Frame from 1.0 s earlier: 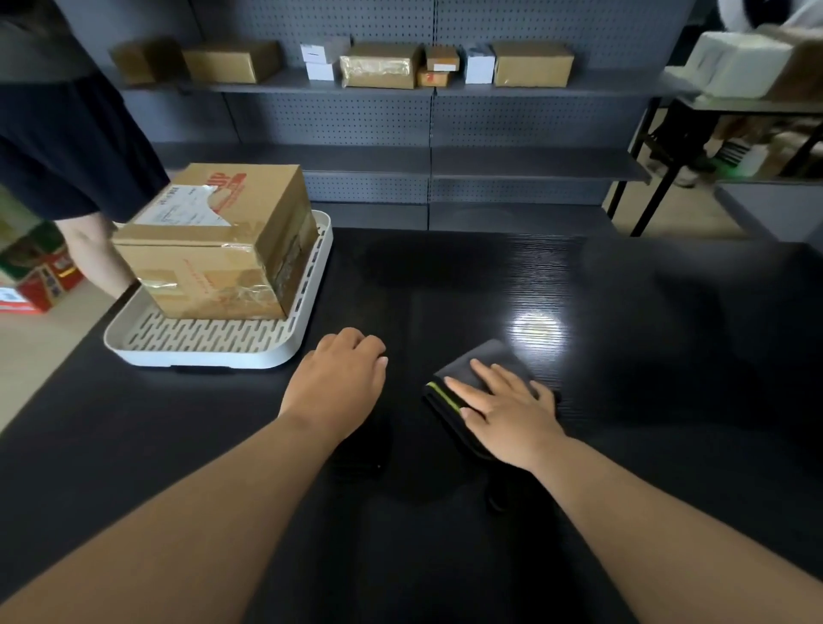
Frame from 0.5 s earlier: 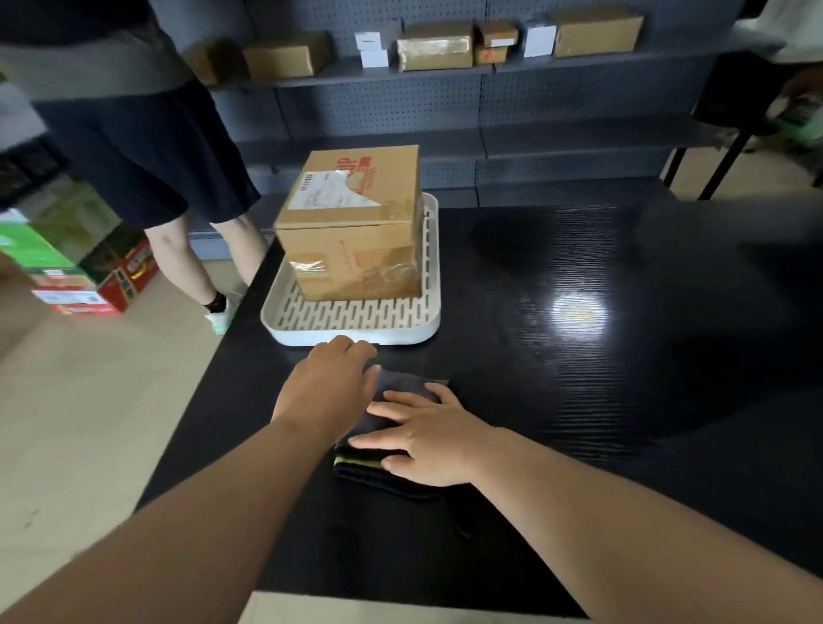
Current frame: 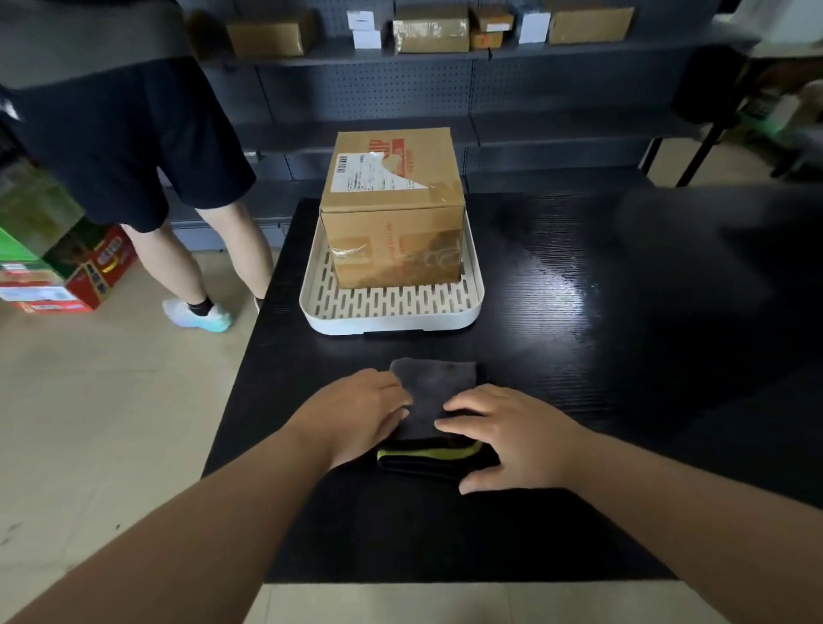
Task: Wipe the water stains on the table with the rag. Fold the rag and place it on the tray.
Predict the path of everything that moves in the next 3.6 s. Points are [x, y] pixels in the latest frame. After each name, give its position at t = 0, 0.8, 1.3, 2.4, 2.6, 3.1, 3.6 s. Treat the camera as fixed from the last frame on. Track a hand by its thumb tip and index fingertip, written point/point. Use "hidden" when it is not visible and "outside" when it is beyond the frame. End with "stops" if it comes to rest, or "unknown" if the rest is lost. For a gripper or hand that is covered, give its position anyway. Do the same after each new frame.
gray and yellow-green rag: [431, 414] [441, 378] [433, 361] [445, 365] [444, 360] [407, 280] [396, 297]
left hand: [407, 403]/[416, 395] [413, 397]/[401, 375] [411, 355]/[383, 343] [413, 376]/[430, 336] [392, 374]/[427, 330] [332, 337]/[360, 291] [364, 302]/[383, 272]
right hand: [456, 479]/[435, 416] [465, 371]/[457, 351] [456, 397]/[443, 399] [480, 375]/[457, 341] [486, 367]/[470, 354] [464, 316]/[437, 282] [430, 296]/[406, 272]

